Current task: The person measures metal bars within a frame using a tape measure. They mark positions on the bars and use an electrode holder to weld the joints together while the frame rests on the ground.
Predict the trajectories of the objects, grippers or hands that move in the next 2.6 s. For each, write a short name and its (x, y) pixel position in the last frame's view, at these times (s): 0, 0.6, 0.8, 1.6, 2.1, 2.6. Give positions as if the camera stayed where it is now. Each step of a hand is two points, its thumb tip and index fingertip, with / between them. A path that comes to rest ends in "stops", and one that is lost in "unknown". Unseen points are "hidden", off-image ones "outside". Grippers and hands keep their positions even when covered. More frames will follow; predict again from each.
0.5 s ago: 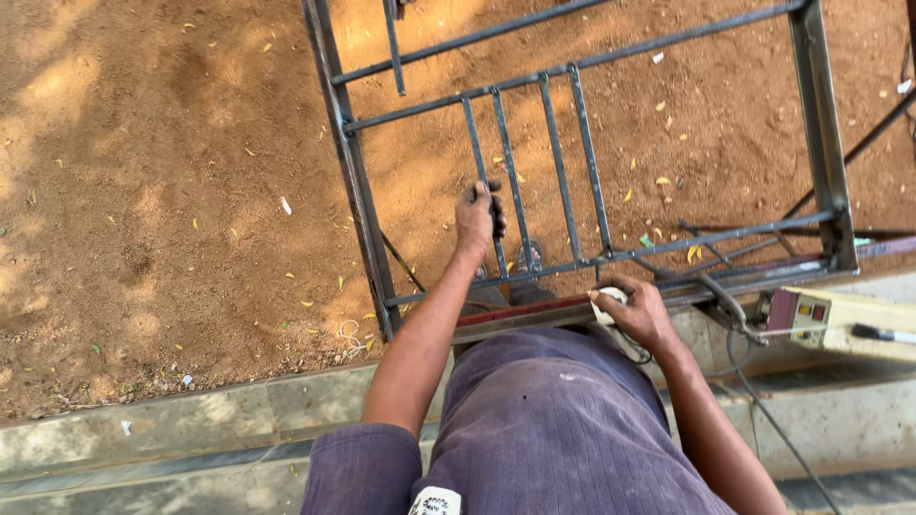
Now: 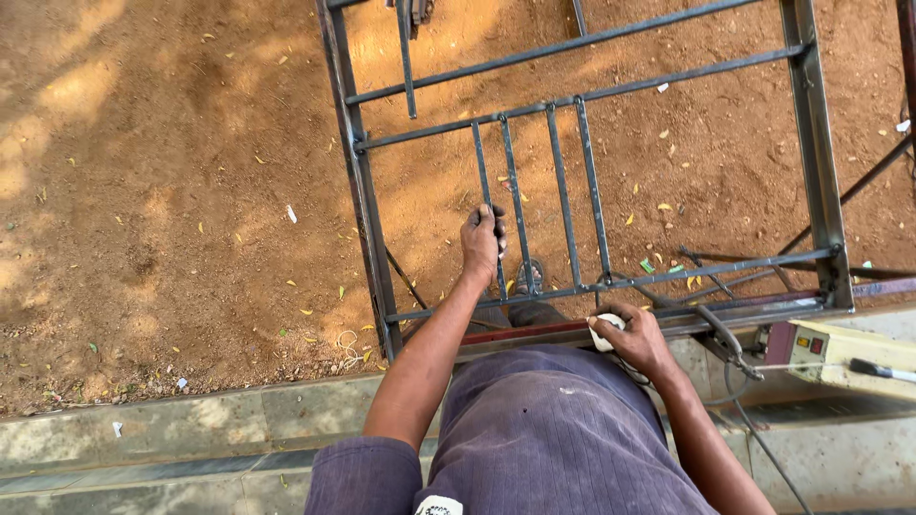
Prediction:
short square metal bar: (490, 210) (488, 210) (488, 210) (304, 148) (334, 127) hidden
left hand: (487, 204)/(502, 212) (486, 204)/(503, 210) (487, 205)/(503, 210) (331, 160)/(307, 161) (423, 24)/(385, 26) (406, 53)/(416, 71)

